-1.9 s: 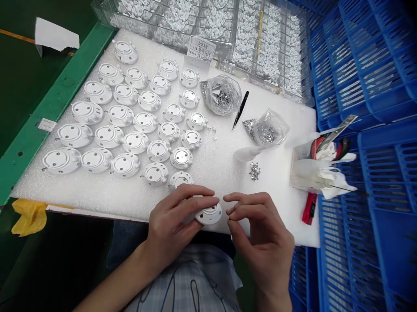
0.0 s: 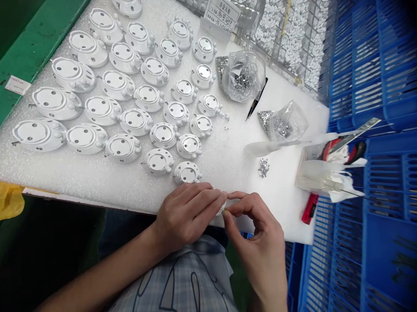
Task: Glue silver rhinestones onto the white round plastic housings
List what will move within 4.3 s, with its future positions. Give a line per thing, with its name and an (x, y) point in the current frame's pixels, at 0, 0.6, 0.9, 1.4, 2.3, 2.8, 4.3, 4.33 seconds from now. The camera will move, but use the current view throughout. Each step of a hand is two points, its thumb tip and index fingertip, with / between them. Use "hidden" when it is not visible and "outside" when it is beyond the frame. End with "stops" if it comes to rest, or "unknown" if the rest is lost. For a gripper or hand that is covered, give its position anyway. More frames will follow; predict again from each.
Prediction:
thin metal needle: (352, 194) (352, 194) (352, 194) (352, 194) (352, 194) (352, 194) (360, 196) (360, 197)
left hand: (221, 202)/(228, 198) (219, 203)/(227, 197) (219, 203)/(226, 198) (220, 205)/(227, 198) (220, 204)/(226, 198) (222, 205)/(227, 198) (219, 213)/(228, 208) (219, 213)/(228, 208)
right hand: (228, 211)/(229, 221) (232, 216)/(231, 216) (227, 213)/(227, 218) (227, 212)/(228, 221) (229, 216)/(226, 217) (227, 213)/(226, 221) (364, 199)/(393, 199) (369, 199)/(387, 199)

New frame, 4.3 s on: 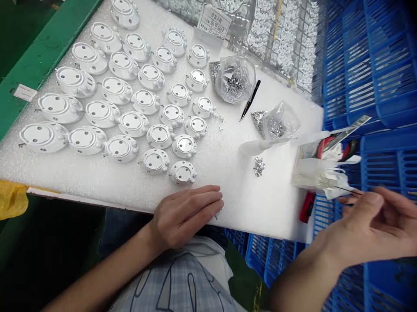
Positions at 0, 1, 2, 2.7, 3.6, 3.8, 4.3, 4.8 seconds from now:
thin metal needle: (353, 192) (291, 215) hidden (390, 203) (351, 191) stops
left hand: (213, 210)/(223, 205) (213, 209)/(220, 208) (213, 208)/(219, 208) (212, 202)/(217, 202) stops
right hand: (363, 195)/(380, 194) (349, 204)/(323, 221) unknown

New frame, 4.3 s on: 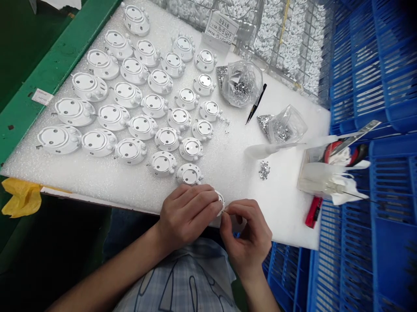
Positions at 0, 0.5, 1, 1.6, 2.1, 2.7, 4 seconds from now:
white round plastic housing: (219, 204) (219, 205) (217, 222) (228, 215) (227, 216) (229, 214) hidden
left hand: (220, 206)/(223, 208) (219, 205)/(221, 207) (222, 227)/(220, 222) (223, 212)/(227, 211) (225, 214)/(227, 210) (225, 214)/(233, 211) unknown
right hand: (224, 213)/(225, 216) (235, 219)/(228, 213) (223, 215)/(228, 201) (229, 208)/(236, 209) (225, 208)/(225, 205) (234, 207)/(240, 209) outside

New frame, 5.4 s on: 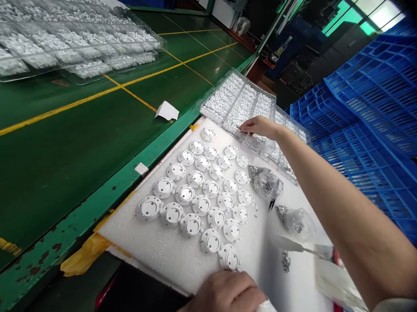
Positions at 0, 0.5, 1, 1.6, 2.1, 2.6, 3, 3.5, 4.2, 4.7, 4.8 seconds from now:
white round plastic housing: (266, 307) (265, 311) (266, 306) (269, 298) (268, 297) (266, 289) (266, 290) (265, 292) (266, 296) (267, 299) (267, 300)
small white plastic clip: hidden hidden hidden (272, 277) (275, 293) hidden hidden hidden (284, 298) (278, 302) (277, 301)
left hand: (258, 300)/(260, 307) (265, 310)/(261, 306) (261, 299)/(274, 302) (263, 294)/(272, 292) (261, 292)/(272, 291) (260, 285)/(270, 285) (262, 286)/(270, 289) (259, 287)/(271, 293) (258, 289)/(271, 292) stops

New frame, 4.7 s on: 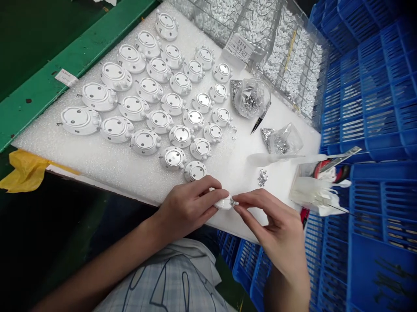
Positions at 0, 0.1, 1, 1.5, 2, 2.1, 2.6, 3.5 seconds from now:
white round plastic housing: (223, 202) (223, 203) (222, 202) (221, 201) (222, 201) (226, 202) (227, 205) (235, 211)
left hand: (218, 197)/(228, 195) (217, 197)/(228, 194) (216, 198)/(223, 201) (220, 199)/(231, 195) (223, 209)/(234, 197) (223, 212)/(235, 199) (224, 216)/(237, 203) (233, 224)/(252, 206)
right hand: (236, 208)/(231, 203) (237, 208)/(229, 201) (231, 203)/(231, 200) (229, 207)/(236, 198) (230, 202)/(240, 196) (231, 203)/(244, 197) (232, 204)/(248, 198) (240, 208)/(251, 205)

